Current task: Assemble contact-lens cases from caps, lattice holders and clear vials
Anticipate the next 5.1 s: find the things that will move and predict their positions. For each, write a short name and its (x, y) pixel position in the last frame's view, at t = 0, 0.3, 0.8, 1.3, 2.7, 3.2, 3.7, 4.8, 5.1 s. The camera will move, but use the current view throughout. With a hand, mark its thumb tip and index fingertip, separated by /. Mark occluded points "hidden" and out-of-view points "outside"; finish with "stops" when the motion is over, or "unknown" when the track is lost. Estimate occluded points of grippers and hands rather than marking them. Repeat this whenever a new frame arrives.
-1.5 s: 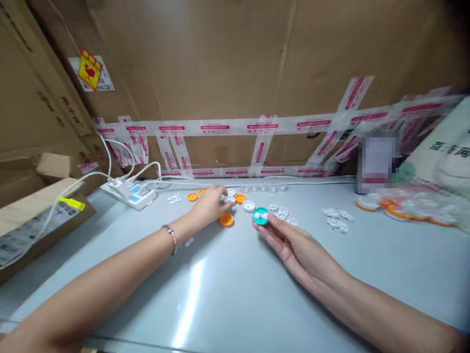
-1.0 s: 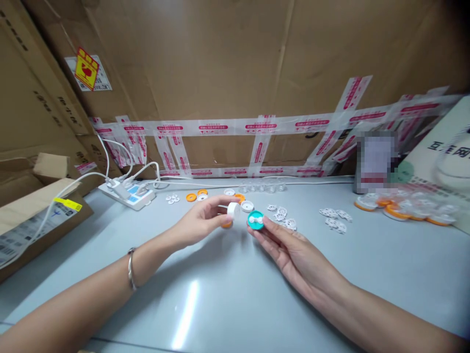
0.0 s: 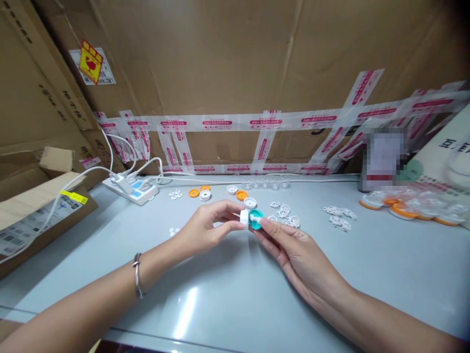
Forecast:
teal cap: (256, 220) (254, 222) (255, 222) (254, 225) hidden (234, 232) stops
white round cap: (245, 219) (245, 221) (248, 221) (248, 225) (230, 225) (234, 227) stops
white lattice holder stem: (329, 209) (329, 209) (329, 209) (329, 209) (327, 208) (323, 189) (230, 202) (226, 205) (228, 206)
white lattice basket: (272, 218) (272, 218) (272, 218) (272, 218) (272, 218) (272, 218) hidden (267, 216) (267, 199)
left hand: (244, 226)/(250, 213) (245, 228)/(249, 215) (248, 232)/(249, 218) (247, 233)/(250, 219) (230, 233)/(235, 225) (240, 240)/(239, 214) (231, 217)/(228, 202) (224, 209)/(222, 211) (225, 211)/(224, 212)
right hand: (264, 219)/(255, 218) (258, 222)/(252, 218) (257, 226)/(250, 216) (256, 227)/(248, 219) (325, 210)/(326, 206) (316, 191)/(318, 191) (237, 197)/(242, 193) (268, 215)/(266, 220) (265, 197)/(263, 202)

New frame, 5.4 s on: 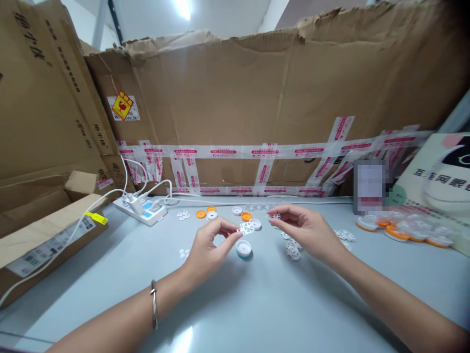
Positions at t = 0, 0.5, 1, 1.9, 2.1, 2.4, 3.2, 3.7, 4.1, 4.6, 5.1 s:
white lattice holder stem: (247, 228) (244, 216) (246, 203) (239, 212) (241, 213) (243, 219) (243, 215) (245, 220) (251, 229) stops
white lattice basket: (274, 216) (260, 209) (257, 199) (245, 212) (245, 213) (246, 218) (246, 215) (247, 220) (252, 228) stops
white lattice basket: (278, 226) (278, 226) (278, 226) (278, 226) (278, 226) (278, 226) (278, 226) (277, 224) (266, 209) (259, 222) (256, 226)
left hand: (240, 232)/(239, 233) (236, 220)/(237, 220) (239, 207)/(241, 208) (231, 215)/(233, 218) (236, 220)/(236, 217) (243, 217)/(240, 215) (240, 219)/(237, 219) (242, 222)/(239, 222) (245, 232)/(247, 231) stops
right hand: (269, 219)/(268, 216) (256, 215)/(253, 208) (256, 203)/(246, 194) (242, 218)/(241, 213) (242, 218)/(248, 214) (238, 227)/(241, 220) (270, 206)/(266, 203) (274, 226)/(275, 227) (268, 205)/(264, 204) (254, 226)/(251, 218) (252, 231)/(248, 224)

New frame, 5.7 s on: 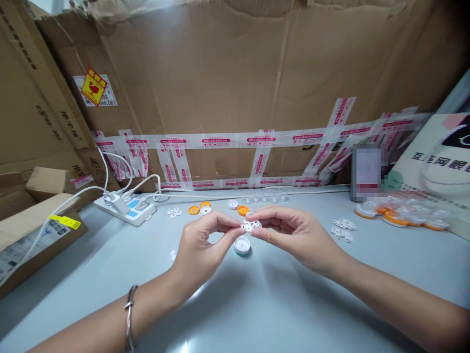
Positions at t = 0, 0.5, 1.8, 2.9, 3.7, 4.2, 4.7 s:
teal cap: (242, 251) (242, 251) hidden hidden (244, 222) (238, 228) (237, 242)
white round cap: (242, 244) (242, 244) (246, 239) (246, 240) (240, 217) (235, 221) (239, 236)
white lattice holder stem: (248, 227) (250, 232) (246, 231) (247, 233) (239, 206) (237, 208) (247, 224)
white lattice basket: (248, 227) (251, 233) (246, 232) (247, 234) (239, 206) (237, 208) (248, 223)
white lattice basket: (255, 226) (253, 232) (247, 231) (248, 233) (240, 204) (238, 207) (249, 222)
clear plastic vial: hidden hidden hidden hidden (290, 199) (286, 193) (263, 193)
left hand: (242, 231)/(241, 233) (249, 230)/(243, 231) (252, 248)/(248, 231) (251, 250)/(250, 235) (241, 217)/(234, 209) (234, 219)/(232, 212) (242, 233)/(243, 224)
right hand: (251, 232)/(245, 225) (261, 240)/(249, 236) (246, 235)/(245, 234) (248, 238)/(247, 240) (290, 169)/(283, 176) (283, 197)/(280, 187) (271, 193)/(258, 180)

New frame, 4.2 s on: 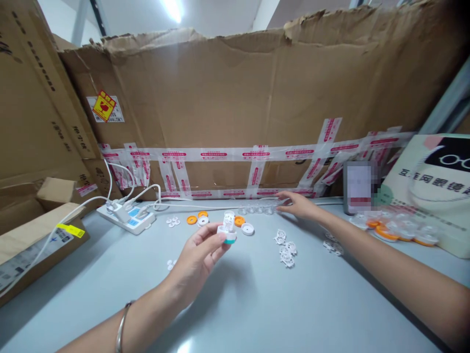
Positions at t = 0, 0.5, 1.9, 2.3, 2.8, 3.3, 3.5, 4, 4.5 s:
teal cap: (229, 240) (227, 254) (224, 251) (222, 252) (229, 256) (226, 255) (224, 255) (232, 274) (233, 269)
white round cap: (227, 233) (229, 248) (229, 252) (227, 251) (230, 250) (229, 251) (228, 252) (232, 266) (233, 261)
white lattice holder stem: (229, 222) (236, 238) (239, 246) (235, 243) (233, 238) (233, 240) (233, 240) (237, 249) (235, 244)
white lattice basket: (229, 222) (237, 237) hidden hidden hidden hidden hidden hidden hidden
white lattice basket: (230, 221) (238, 236) hidden hidden hidden hidden hidden hidden hidden
clear plastic vial: (281, 206) (251, 210) (242, 245) (237, 243) (234, 237) (235, 239) (235, 240) (241, 249) (240, 244)
left hand: (225, 232)/(224, 225) (230, 246)/(234, 238) (232, 254)/(233, 242) (231, 253)/(229, 245) (236, 253)/(224, 250) (236, 254)/(226, 247) (234, 257)/(224, 248) (228, 262)/(228, 258) (230, 254)/(228, 254)
right hand: (277, 209)/(275, 200) (256, 211)/(247, 198) (248, 250)/(235, 242) (235, 248)/(234, 246) (235, 226)/(224, 232) (232, 237)/(231, 233) (231, 241)/(231, 234) (245, 249)/(229, 244) (237, 240)/(227, 232)

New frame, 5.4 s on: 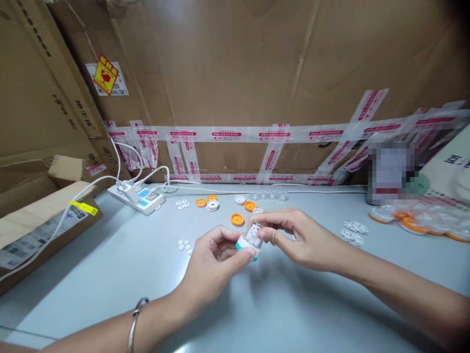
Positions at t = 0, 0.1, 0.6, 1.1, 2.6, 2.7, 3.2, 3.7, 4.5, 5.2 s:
teal cap: (245, 252) (246, 248) (243, 231) (259, 255) (403, 230) stops
white round cap: (248, 246) (247, 242) (239, 225) (260, 249) (404, 225) stops
white lattice holder stem: (254, 233) (252, 231) (237, 214) (267, 241) hidden hidden hidden hidden hidden hidden
clear plastic vial: (254, 233) (252, 230) (239, 211) (264, 236) (412, 218) stops
small white gear: hidden hidden hidden hidden hidden (242, 237) (260, 246) (260, 246) hidden hidden
white round cap: (212, 204) (212, 204) (212, 204) (212, 204) (212, 204) (212, 204) (214, 204) (216, 204) (263, 245) (256, 244)
left hand: (259, 249)/(244, 244) (257, 243)/(245, 242) (245, 232)/(231, 227) (270, 264)/(250, 239) (220, 221)/(222, 223) (246, 239)/(248, 243) (233, 222)/(235, 217) (217, 208)/(214, 208) (247, 240)/(250, 223) (160, 238)/(162, 238)
right hand: (255, 231)/(257, 248) (252, 222)/(253, 244) (252, 228)/(233, 203) (271, 255)/(260, 226) (423, 221)/(432, 211) (428, 224)/(434, 212) (457, 231)/(464, 217) (330, 224)/(323, 216) (295, 239)/(285, 235) (273, 271)/(255, 252)

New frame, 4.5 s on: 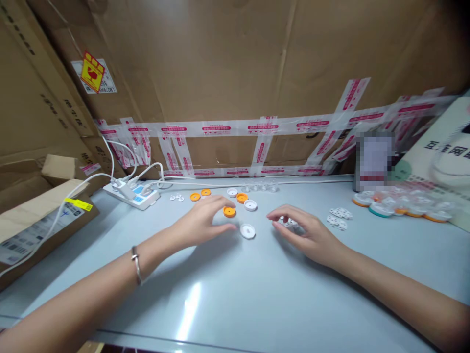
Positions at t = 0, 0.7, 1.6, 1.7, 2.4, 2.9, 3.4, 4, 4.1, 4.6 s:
left hand: (233, 227)/(236, 212) (153, 231)/(155, 231) (237, 232)/(240, 236) (240, 232)/(243, 236) (240, 231)/(244, 236) (234, 233)/(245, 232) (234, 238)/(243, 236) (237, 231)/(243, 233) stops
right hand: (276, 224)/(268, 221) (257, 255)/(242, 239) (252, 260)/(237, 239) (251, 261)/(237, 240) (253, 260)/(237, 240) (254, 259)/(237, 238) (256, 250)/(240, 236) (255, 249)/(238, 228) stops

